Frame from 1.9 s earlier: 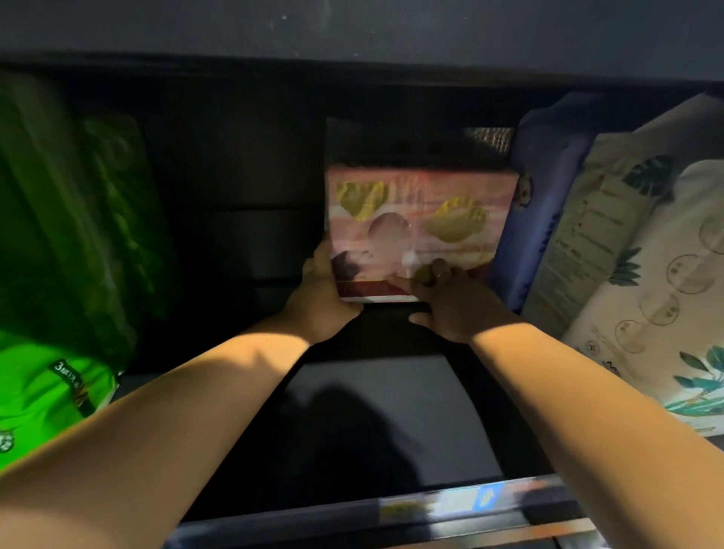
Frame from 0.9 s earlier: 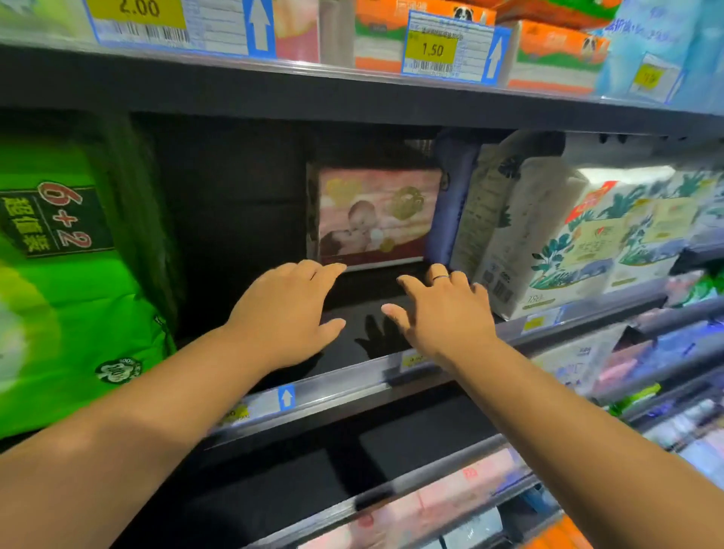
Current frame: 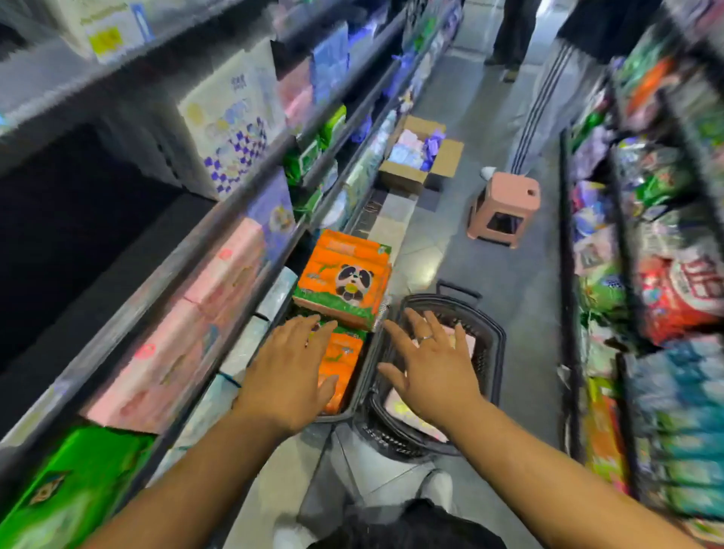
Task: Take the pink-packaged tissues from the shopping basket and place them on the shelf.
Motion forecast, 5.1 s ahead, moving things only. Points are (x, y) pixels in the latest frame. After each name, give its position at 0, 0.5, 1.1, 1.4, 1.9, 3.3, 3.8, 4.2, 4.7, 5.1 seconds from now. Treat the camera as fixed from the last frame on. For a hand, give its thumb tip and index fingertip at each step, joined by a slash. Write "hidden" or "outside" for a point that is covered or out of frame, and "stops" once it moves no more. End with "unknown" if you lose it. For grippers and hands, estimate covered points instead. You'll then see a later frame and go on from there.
pink tissue pack with baby picture: (409, 414) (409, 414) (409, 414) (419, 416) (417, 418) (429, 355) (408, 371) (329, 363) (74, 268) outside
left hand: (343, 376)/(336, 322) (444, 387)/(437, 346) (408, 408)/(411, 383) (405, 420)/(411, 391) (406, 411)/(416, 392) (416, 350)/(399, 330) (389, 384)/(361, 378) (284, 406)/(268, 391) outside outside
right hand: (386, 363)/(394, 335) (471, 392)/(474, 356) (432, 425)/(445, 403) (437, 432)/(443, 406) (433, 433)/(440, 408) (452, 372)/(471, 336) (441, 370)/(448, 319) (370, 366)/(373, 284) (161, 281)/(166, 145) outside

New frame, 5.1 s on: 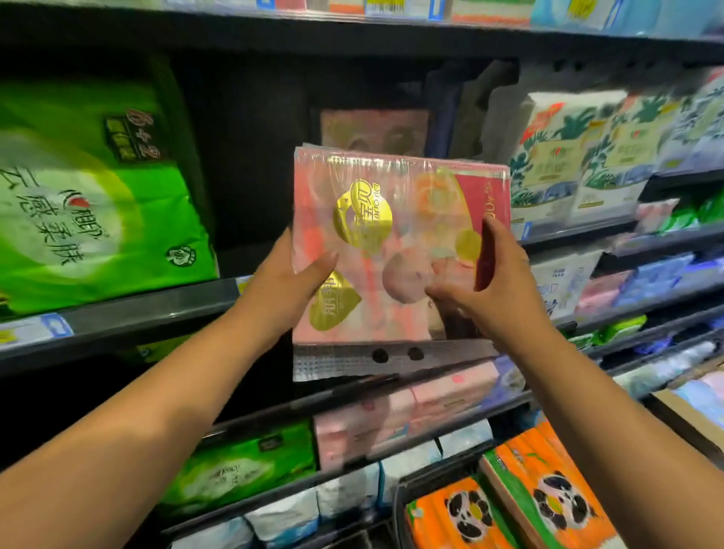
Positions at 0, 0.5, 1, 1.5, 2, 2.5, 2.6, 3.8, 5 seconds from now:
pink tissue pack with baby picture: (398, 249) (381, 171) (386, 176) (380, 169) (381, 169) (386, 166) (390, 164) (388, 207) (388, 207)
left hand: (338, 247)/(327, 220) (349, 187)/(320, 143) (357, 198)/(352, 194) (362, 197)/(339, 183) (362, 198)/(333, 173) (360, 198)/(336, 179) (357, 201)/(329, 171) (458, 450)/(462, 391) outside
right hand: (428, 287)/(484, 212) (412, 197)/(455, 127) (410, 207)/(437, 154) (409, 192)/(422, 185) (402, 202)/(402, 177) (402, 204)/(406, 188) (402, 207)/(418, 206) (478, 465)/(510, 427) outside

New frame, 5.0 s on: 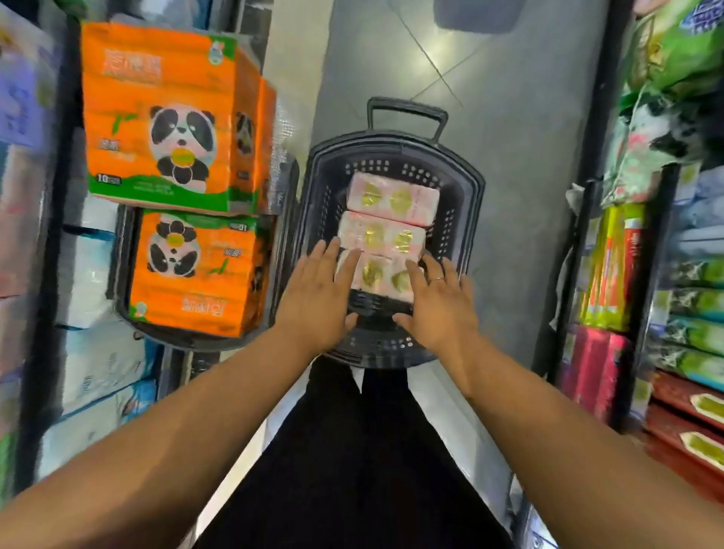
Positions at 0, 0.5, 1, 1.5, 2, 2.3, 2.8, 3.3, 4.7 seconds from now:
pink tissue pack with baby picture: (382, 277) (379, 274) (368, 291) (356, 294) (282, 294) (232, 380) outside hidden hidden
left hand: (359, 303)/(353, 236) (360, 301)/(368, 259) (357, 297)/(374, 266) (342, 320)/(348, 267) (248, 336)/(246, 244) (145, 442)/(130, 331) outside unknown
right hand: (394, 308)/(412, 250) (392, 302)/(407, 259) (378, 322)/(392, 288) (375, 330)/(389, 282) (324, 322)/(387, 242) (292, 357)/(371, 243) outside/(172, 345) unknown

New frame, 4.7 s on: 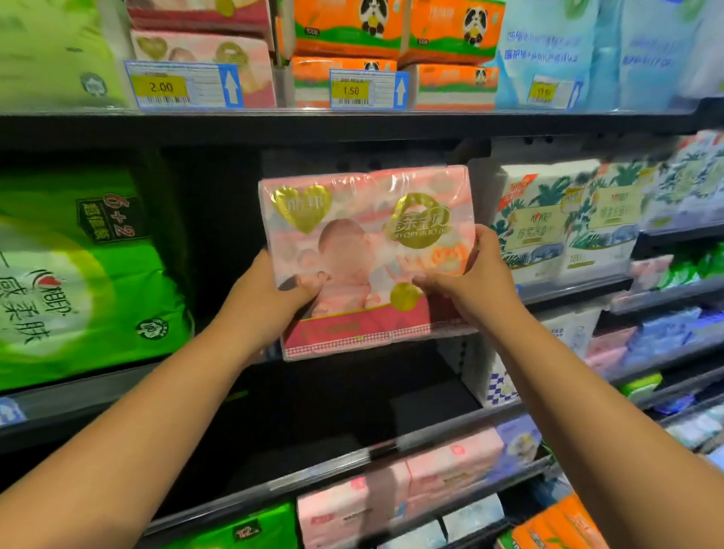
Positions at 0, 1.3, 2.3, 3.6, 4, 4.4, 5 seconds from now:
pink tissue pack with baby picture: (368, 260) (389, 245) (395, 238) hidden hidden hidden hidden
left hand: (328, 272)/(309, 246) (370, 283)/(329, 243) (374, 283)/(337, 239) outside outside outside outside
right hand: (415, 275)/(457, 228) (400, 294)/(417, 284) (403, 285)/(410, 274) outside outside outside outside

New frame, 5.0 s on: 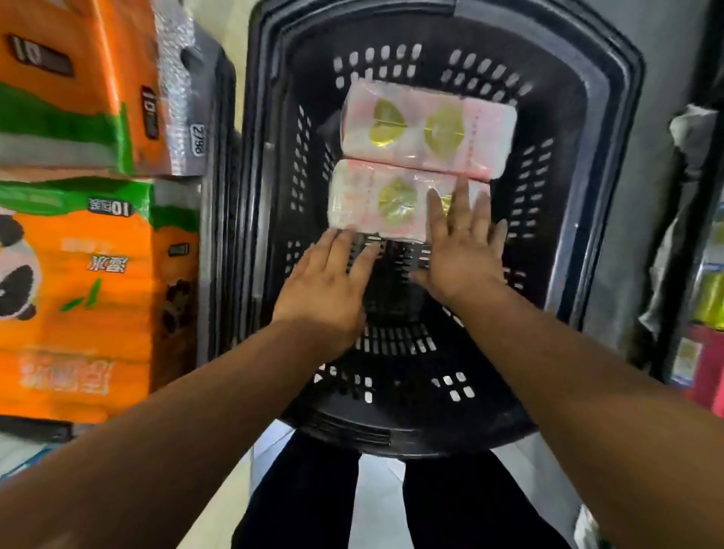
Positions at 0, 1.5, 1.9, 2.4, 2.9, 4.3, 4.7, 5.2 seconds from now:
pink tissue pack with baby picture: (405, 204) (334, 455) hidden hidden hidden hidden hidden hidden
right hand: (415, 263)/(440, 185) (461, 429)/(619, 272) unknown

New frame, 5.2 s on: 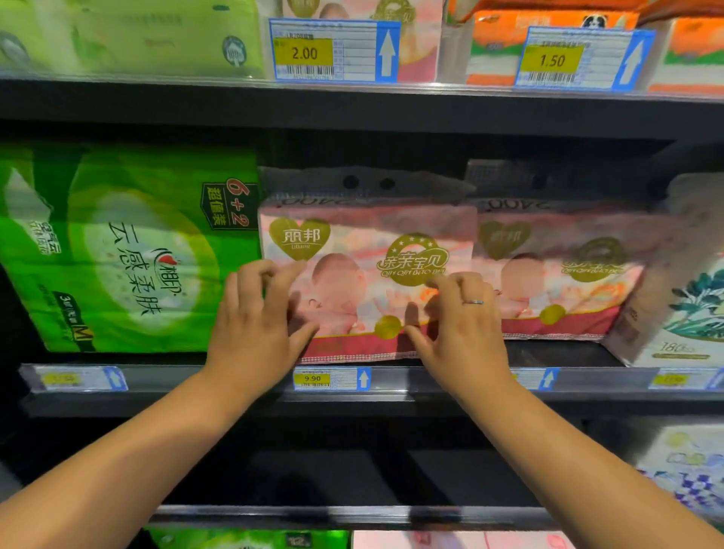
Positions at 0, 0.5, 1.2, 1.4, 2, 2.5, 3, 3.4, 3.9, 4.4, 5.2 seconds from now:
pink tissue pack with baby picture: (368, 281) (367, 269) (363, 263) (363, 262) (359, 260) (362, 256) (365, 245) (365, 242) stops
left hand: (320, 329)/(304, 271) (319, 335)/(327, 294) (346, 320)/(353, 255) (349, 321)/(352, 253) (343, 320)/(350, 252) (344, 319)/(363, 257) (333, 306)/(338, 285) (335, 307)/(341, 283) (328, 309)/(344, 271) (346, 282)/(366, 234) (339, 276)/(364, 233)
right hand: (405, 328)/(424, 291) (395, 318)/(392, 299) (404, 303)/(424, 280) (400, 314)/(419, 277) (394, 309)/(397, 295) (387, 309)/(398, 278) (399, 295)/(389, 288) (392, 305)/(385, 276) (381, 307)/(386, 275) (383, 285)/(397, 258) (378, 287)/(395, 294)

